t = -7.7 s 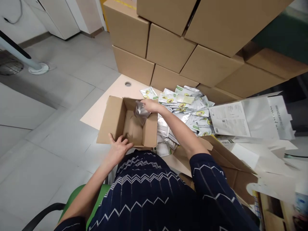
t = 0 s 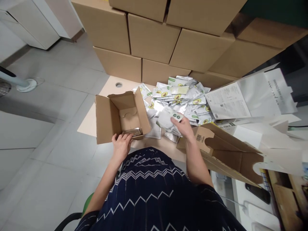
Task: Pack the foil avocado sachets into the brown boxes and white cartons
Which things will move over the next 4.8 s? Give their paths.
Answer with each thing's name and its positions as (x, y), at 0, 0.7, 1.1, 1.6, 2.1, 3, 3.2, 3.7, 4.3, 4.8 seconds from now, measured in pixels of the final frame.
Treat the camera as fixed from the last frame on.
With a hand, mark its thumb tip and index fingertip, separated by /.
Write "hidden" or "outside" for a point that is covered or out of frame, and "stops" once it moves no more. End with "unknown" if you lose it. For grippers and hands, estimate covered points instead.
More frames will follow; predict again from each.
open brown cardboard box: (124, 117) (123, 118) (124, 117) (123, 118) (123, 117) (131, 124) (126, 122) (129, 121) stops
foil avocado sachet: (169, 118) (120, 123) (127, 129) (134, 135) (135, 130) (136, 135) (133, 134) (134, 134) (140, 136) (140, 136)
foil avocado sachet: (154, 130) (154, 130) (154, 129) (155, 128) (155, 127) (140, 106) (123, 120) (126, 122) (129, 129) (134, 128)
left hand: (132, 139)/(134, 134) (132, 140)/(134, 136) (132, 141)/(129, 131) (129, 132)/(129, 129) (134, 134)/(133, 131) (142, 145)/(142, 141) (141, 145)/(140, 140) (142, 144)/(143, 141) (132, 135)/(132, 127) (134, 134)/(134, 129)
right hand: (171, 118)/(170, 117) (127, 120)/(125, 121) unknown

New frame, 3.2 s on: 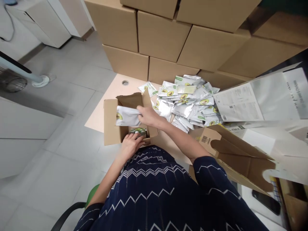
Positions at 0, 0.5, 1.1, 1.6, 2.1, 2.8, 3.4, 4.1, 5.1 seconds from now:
foil avocado sachet: (138, 131) (139, 132) (144, 133) (144, 133) (144, 133) (144, 133) (144, 133) hidden hidden
foil avocado sachet: (128, 116) (131, 119) (133, 126) (138, 126) stops
foil avocado sachet: hidden hidden hidden (163, 113) (152, 113) (131, 114) (136, 123) stops
foil avocado sachet: hidden hidden hidden hidden hidden (166, 108) (166, 108) hidden (135, 114)
left hand: (144, 142)/(144, 137) (145, 142)/(147, 138) (136, 132)/(136, 124) (138, 131)/(139, 126) (138, 132)/(139, 127) (140, 132)/(140, 128) (140, 131)/(138, 125) (142, 131)/(138, 127) (142, 131)/(138, 128)
right hand: (141, 115)/(137, 114) (141, 121)/(138, 120) (142, 129)/(141, 130) (161, 105)/(163, 108) unknown

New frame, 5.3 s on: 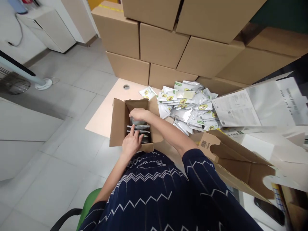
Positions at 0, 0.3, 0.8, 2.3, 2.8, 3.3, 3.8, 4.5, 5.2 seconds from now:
foil avocado sachet: hidden hidden hidden (153, 96) (133, 121) (134, 125) (134, 122) stops
left hand: (142, 135)/(139, 132) (142, 135)/(139, 132) (143, 134)/(137, 131) (143, 133)/(138, 132) (142, 134)/(139, 134) (141, 136)/(139, 137) (144, 139)/(140, 143) stops
right hand: (136, 120)/(132, 119) (140, 125)/(139, 124) (138, 129)/(138, 129) (166, 103)/(161, 97) (135, 126)/(138, 124) (135, 127)/(134, 125) (138, 123)/(136, 123) (168, 91)/(167, 90) (171, 97)/(169, 99)

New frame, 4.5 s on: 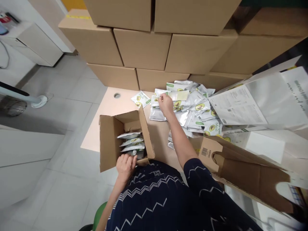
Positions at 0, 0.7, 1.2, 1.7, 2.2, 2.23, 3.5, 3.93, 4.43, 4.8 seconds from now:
foil avocado sachet: (158, 100) (157, 103) (130, 104) (127, 132) (128, 135) (128, 135) (131, 133) stops
foil avocado sachet: hidden hidden hidden hidden hidden hidden (142, 92) (119, 123) (129, 130) (127, 130)
right hand: (159, 98)/(158, 96) (163, 103)/(162, 104) (141, 110)/(140, 104) (123, 131)/(122, 131) (131, 136)/(131, 136) (129, 137)/(129, 137) (149, 86)/(148, 89) (121, 122)/(121, 122) (129, 130)/(128, 131) (126, 133)/(125, 132)

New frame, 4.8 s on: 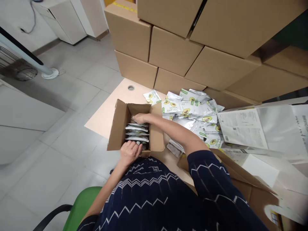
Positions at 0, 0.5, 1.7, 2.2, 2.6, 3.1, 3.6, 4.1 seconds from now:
foil avocado sachet: hidden (163, 98) (133, 111) (136, 119) stops
left hand: (141, 145)/(137, 151) (140, 145)/(136, 151) (141, 145)/(137, 151) (142, 143)/(138, 148) (149, 153)/(147, 149) (141, 142)/(142, 139) (140, 128)/(140, 122) (142, 128)/(141, 123)
right hand: (134, 123)/(133, 122) (162, 100)/(160, 94) (142, 107)/(139, 108) (143, 124)/(140, 122) (144, 120)/(139, 120) (145, 124)/(141, 123) unknown

